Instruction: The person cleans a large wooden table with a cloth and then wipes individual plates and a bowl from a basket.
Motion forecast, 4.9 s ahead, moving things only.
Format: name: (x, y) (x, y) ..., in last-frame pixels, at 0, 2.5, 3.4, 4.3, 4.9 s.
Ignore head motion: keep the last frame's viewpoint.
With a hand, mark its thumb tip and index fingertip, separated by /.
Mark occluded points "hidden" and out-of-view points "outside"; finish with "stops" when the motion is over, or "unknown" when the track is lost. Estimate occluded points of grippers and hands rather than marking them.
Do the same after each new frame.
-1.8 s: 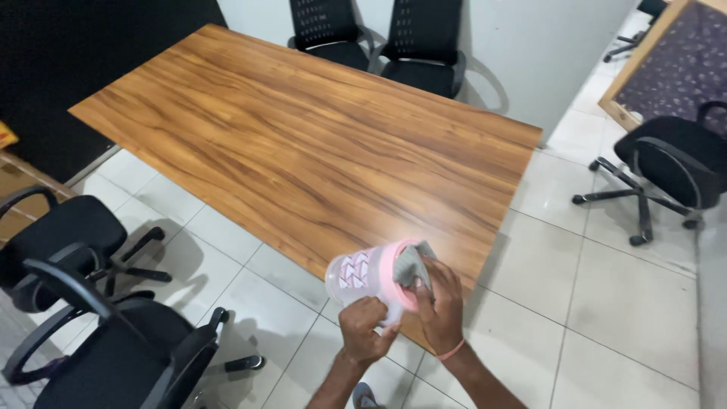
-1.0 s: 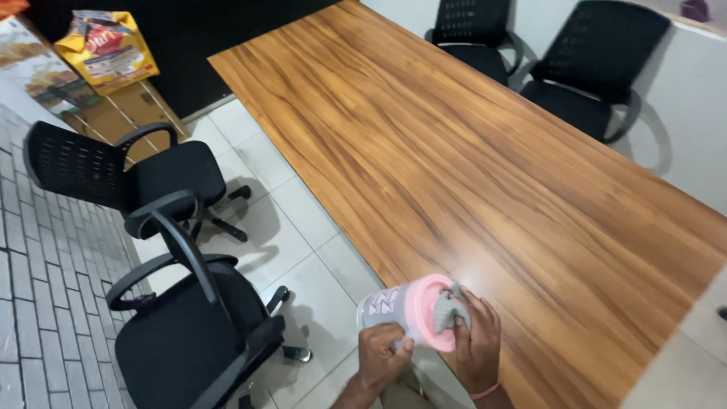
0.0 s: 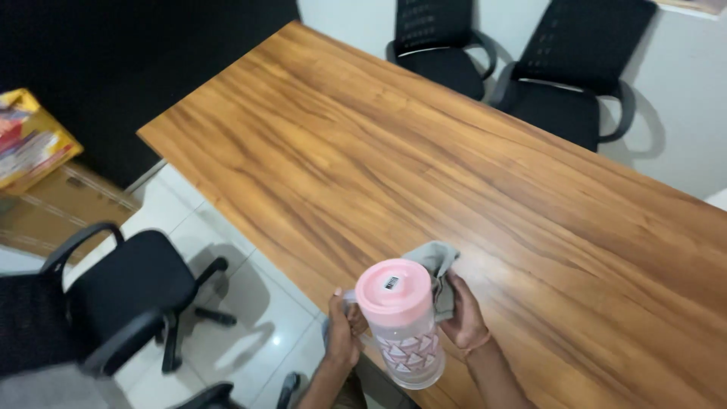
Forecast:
clear pitcher with pink lid: (401, 322) (404, 148) (402, 143) (401, 157) (398, 149)
grey cloth: (436, 270) (418, 303) hidden hidden hidden
left hand: (341, 291)/(351, 318) (390, 164)/(394, 173) (388, 137)/(398, 136) (423, 142)/(430, 141) (416, 128)/(425, 122)
right hand: (453, 273)/(436, 268) (442, 304)/(428, 296) unknown

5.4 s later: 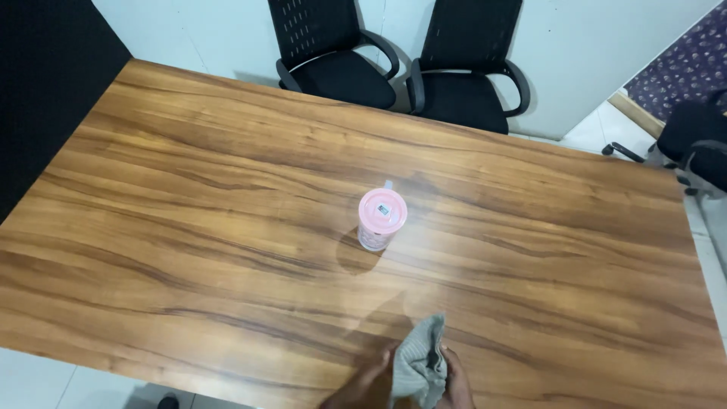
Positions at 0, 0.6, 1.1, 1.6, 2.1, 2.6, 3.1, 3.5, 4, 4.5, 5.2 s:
grey cloth: (419, 364) outside outside outside outside outside outside outside outside outside outside
left hand: (388, 355)/(405, 347) (497, 401)/(505, 402) outside outside outside outside outside outside outside outside outside
right hand: (442, 348)/(424, 346) outside/(508, 403) outside outside outside outside outside outside outside outside outside

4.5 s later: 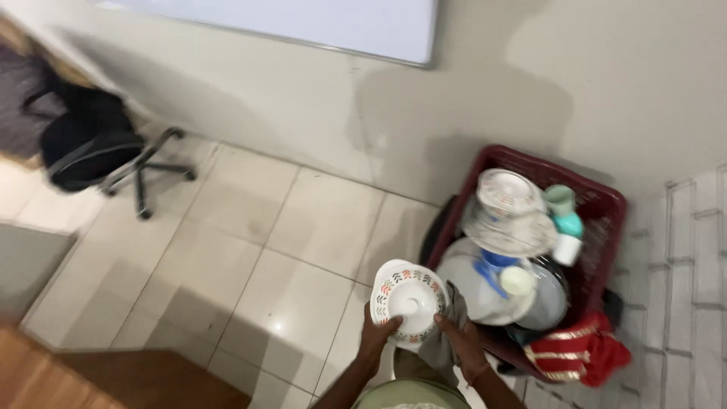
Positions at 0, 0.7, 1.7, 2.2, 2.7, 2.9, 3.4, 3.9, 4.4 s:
grey cloth: (451, 324) outside outside (230, 387) (219, 392) (217, 388) outside outside outside
white lid with patterned rim: (410, 303) outside outside outside outside outside outside outside outside
white patterned serving bowl: (407, 302) outside outside outside stops
left hand: (401, 319)/(383, 299) outside outside outside outside outside outside outside outside
right hand: (439, 316)/(439, 304) outside/(263, 397) outside (212, 387)/(216, 380) (200, 391)/(203, 386) (196, 381)/(199, 378) outside outside outside

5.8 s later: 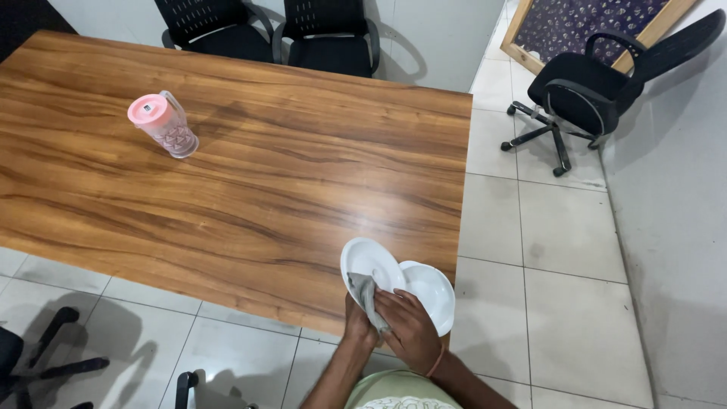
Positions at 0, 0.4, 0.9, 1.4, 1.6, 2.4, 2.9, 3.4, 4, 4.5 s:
grey cloth: (367, 298) (399, 294) (388, 282) (390, 255) (390, 268) (421, 251) (411, 306) (455, 305) (475, 322) (475, 325)
white lid with patterned rim: (373, 276) (373, 283) (387, 246) (389, 291) (377, 269) (399, 293) (370, 260) (364, 263) (353, 282) (351, 284)
left hand: (365, 283)/(371, 278) (368, 284)/(380, 278) (376, 284)/(378, 270) (391, 293)/(391, 285) (376, 281)/(375, 270) (387, 292)/(398, 291) (357, 265)/(363, 258) (358, 267)/(357, 255) (351, 284)/(353, 278) (352, 288)/(351, 276)
right hand: (386, 331)/(374, 302) (411, 312)/(405, 289) (403, 307)/(395, 282) (399, 281)/(387, 259) (397, 302)/(388, 276) (436, 268)/(417, 264) (426, 277)/(405, 273) (482, 294)/(457, 288) (506, 314)/(484, 302) (504, 311)/(484, 303)

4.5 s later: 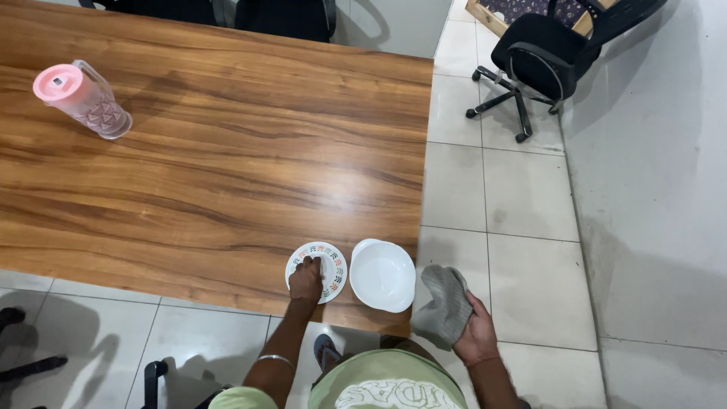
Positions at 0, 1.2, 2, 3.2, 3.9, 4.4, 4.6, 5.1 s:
grey cloth: (441, 307) (382, 273) (372, 293) (424, 285) (379, 261) (346, 326) (364, 375) (379, 279)
white lid with patterned rim: (317, 272) (313, 300) stops
white patterned serving bowl: (382, 275) (404, 275) (393, 306) (329, 384) (393, 385) (378, 333) (373, 332) (384, 392)
left hand: (320, 274)/(319, 262) (374, 276)/(358, 271) (360, 279)/(342, 266) (315, 304)/(333, 296) (348, 303)/(369, 298) (359, 301)/(367, 286) (351, 297)/(370, 282) (331, 299)/(371, 280)
right hand: (468, 292)/(449, 285) (398, 287)/(386, 274) (394, 306)/(384, 298) (438, 293)/(433, 278) (397, 277)/(371, 284) (384, 351)/(369, 323) (391, 392)/(369, 374) (387, 292)/(373, 282)

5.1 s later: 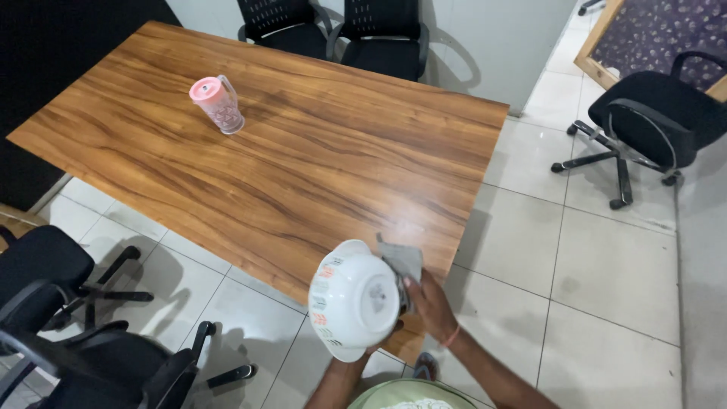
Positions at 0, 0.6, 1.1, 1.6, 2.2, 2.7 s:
grey cloth: (401, 265) (359, 265) (404, 323) (422, 285) (438, 298) (448, 307)
white patterned serving bowl: (354, 300) (355, 296) (380, 280) (381, 290) (398, 291) (408, 290)
left hand: (358, 275)/(397, 269) (363, 278)/(412, 278) (355, 248)/(365, 241) (358, 260)/(365, 257) (376, 272)/(386, 268) (374, 274)/(381, 270)
right hand: (405, 276)/(395, 268) (382, 295)/(362, 267) (409, 293)/(396, 287) (427, 278)/(424, 266) (419, 287)/(398, 292) (451, 293)/(438, 293)

